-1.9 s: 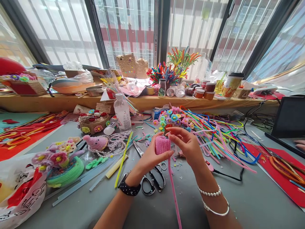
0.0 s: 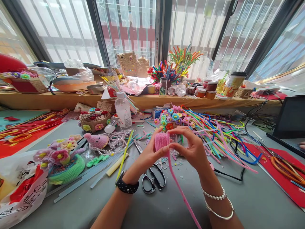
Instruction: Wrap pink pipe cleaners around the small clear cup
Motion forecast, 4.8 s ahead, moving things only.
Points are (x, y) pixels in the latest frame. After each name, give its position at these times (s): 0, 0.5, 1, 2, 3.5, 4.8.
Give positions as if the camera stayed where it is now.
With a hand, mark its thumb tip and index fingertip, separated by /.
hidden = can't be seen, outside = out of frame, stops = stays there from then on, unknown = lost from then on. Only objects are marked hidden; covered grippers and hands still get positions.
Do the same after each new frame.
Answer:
small clear cup with pink wrapping: (162, 142) (162, 143) (162, 143) (162, 145) (164, 151) (160, 138)
long pink pipe cleaner: (180, 189) (181, 188) (182, 189) (183, 190) (174, 192) (191, 146)
left hand: (170, 145)/(163, 127) (173, 150)/(162, 128) (174, 150)/(162, 129) (174, 152)/(164, 129) (173, 153)/(173, 150) (163, 139)/(157, 127)
right hand: (169, 143)/(168, 134) (168, 144)/(167, 135) (168, 144)/(168, 135) (167, 145)/(168, 145) (167, 143)/(170, 153) (161, 147)/(165, 127)

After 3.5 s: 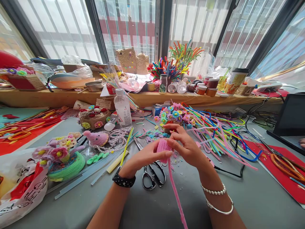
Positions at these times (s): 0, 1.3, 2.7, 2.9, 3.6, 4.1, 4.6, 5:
small clear cup with pink wrapping: (164, 149) (160, 135) (164, 134) (165, 135) (169, 139) (149, 127) (151, 127) (151, 128)
long pink pipe cleaner: (174, 189) (191, 144) (192, 114) (198, 112) (187, 109) (148, 101) (156, 102) (156, 103)
pink hot glue gun: (210, 162) (210, 162) (210, 162) (210, 162) (210, 162) (194, 148) (196, 144) (193, 141)
left hand: (174, 151)/(173, 148) (163, 136)/(157, 124) (160, 137)/(159, 122) (161, 137)/(161, 124) (166, 138)/(164, 128) (145, 127)/(143, 119) (147, 128)/(144, 120) (147, 128)/(144, 120)
right hand: (167, 141)/(170, 150) (161, 144)/(165, 124) (178, 128)/(177, 131) (179, 128)/(178, 131) (179, 125)/(178, 126) (192, 151)/(200, 153) (199, 150)/(200, 149) (199, 149)/(198, 144)

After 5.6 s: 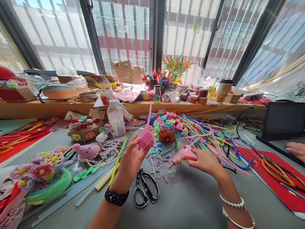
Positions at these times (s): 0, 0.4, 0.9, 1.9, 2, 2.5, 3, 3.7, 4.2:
small clear cup with pink wrapping: (144, 139) (142, 138) (142, 139) (158, 144) stops
long pink pipe cleaner: (150, 116) (148, 114) (148, 115) (169, 125) stops
pink hot glue gun: (186, 154) (179, 158) (182, 147) (192, 141) stops
left hand: (140, 139)/(138, 132) (137, 139)/(136, 132) (139, 139)/(137, 132) (155, 145)/(152, 136) stops
right hand: (189, 158)/(193, 159) (183, 161)/(185, 161) (185, 154)/(187, 152) (187, 147)/(192, 149) (187, 147)/(191, 148) (186, 148)/(189, 144) (188, 149)/(189, 146) (190, 149)/(191, 147) (191, 149)/(192, 150)

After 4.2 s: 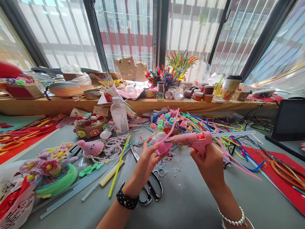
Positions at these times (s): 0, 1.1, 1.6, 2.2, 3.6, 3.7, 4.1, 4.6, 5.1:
long pink pipe cleaner: (174, 125) (174, 124) (174, 124) (174, 124) (174, 124) (175, 123) (174, 123) (175, 119) (178, 119)
pink hot glue gun: (196, 140) (197, 139) (197, 139) (198, 139) (199, 139) (199, 139) (199, 138) (203, 136) (196, 157)
left hand: (161, 144)/(154, 135) (160, 143)/(154, 136) (160, 143)/(154, 136) (160, 143)/(154, 135) (159, 143)/(154, 136) (159, 143)/(154, 136) (160, 143)/(154, 136) (156, 141)/(153, 133) (152, 139)/(153, 127)
right hand: (196, 148)/(197, 149) (198, 147)/(198, 148) (198, 148)/(200, 152) (199, 147)/(202, 152) (199, 146)/(200, 147) (199, 146)/(200, 146) (198, 146)/(201, 145) (199, 145)/(204, 147) (195, 160)/(203, 166)

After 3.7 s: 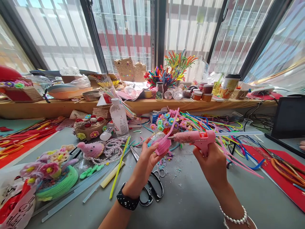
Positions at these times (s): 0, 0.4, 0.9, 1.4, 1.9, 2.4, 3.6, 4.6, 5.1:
small clear cup with pink wrapping: (161, 143) (161, 143) (159, 141) (157, 141) (170, 150) (175, 154) (171, 155) (155, 142) (161, 152)
long pink pipe cleaner: (174, 123) (174, 123) (174, 119) (178, 119) (191, 135) (206, 135) (199, 137) (160, 191) (133, 194)
pink hot glue gun: (199, 139) (199, 138) (203, 136) (196, 156) (189, 159) stops
left hand: (159, 144)/(154, 137) (160, 143)/(154, 136) (156, 142)/(153, 133) (151, 140)/(153, 128) (165, 148)/(166, 136) (170, 153)/(171, 140) (164, 152)/(174, 143) (147, 137)/(158, 138) (154, 139)/(171, 146)
right hand: (198, 146)/(200, 146) (198, 145)/(200, 144) (198, 144)/(204, 146) (195, 160)/(203, 166) (191, 142)/(185, 137) (194, 138)/(193, 140) (178, 169)/(179, 137) (175, 159)/(175, 141) (174, 157)/(175, 160)

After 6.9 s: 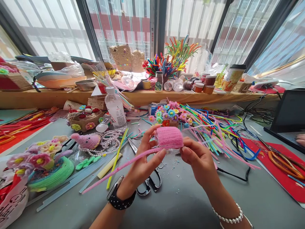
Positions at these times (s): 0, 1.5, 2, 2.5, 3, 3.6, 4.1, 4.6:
small clear cup with pink wrapping: (169, 139) (168, 138) (167, 139) (162, 137) (164, 140) (165, 141) (165, 140) (163, 139)
long pink pipe cleaner: (120, 168) (120, 168) (116, 167) (111, 176) (116, 182) (116, 183) (115, 183) (111, 184)

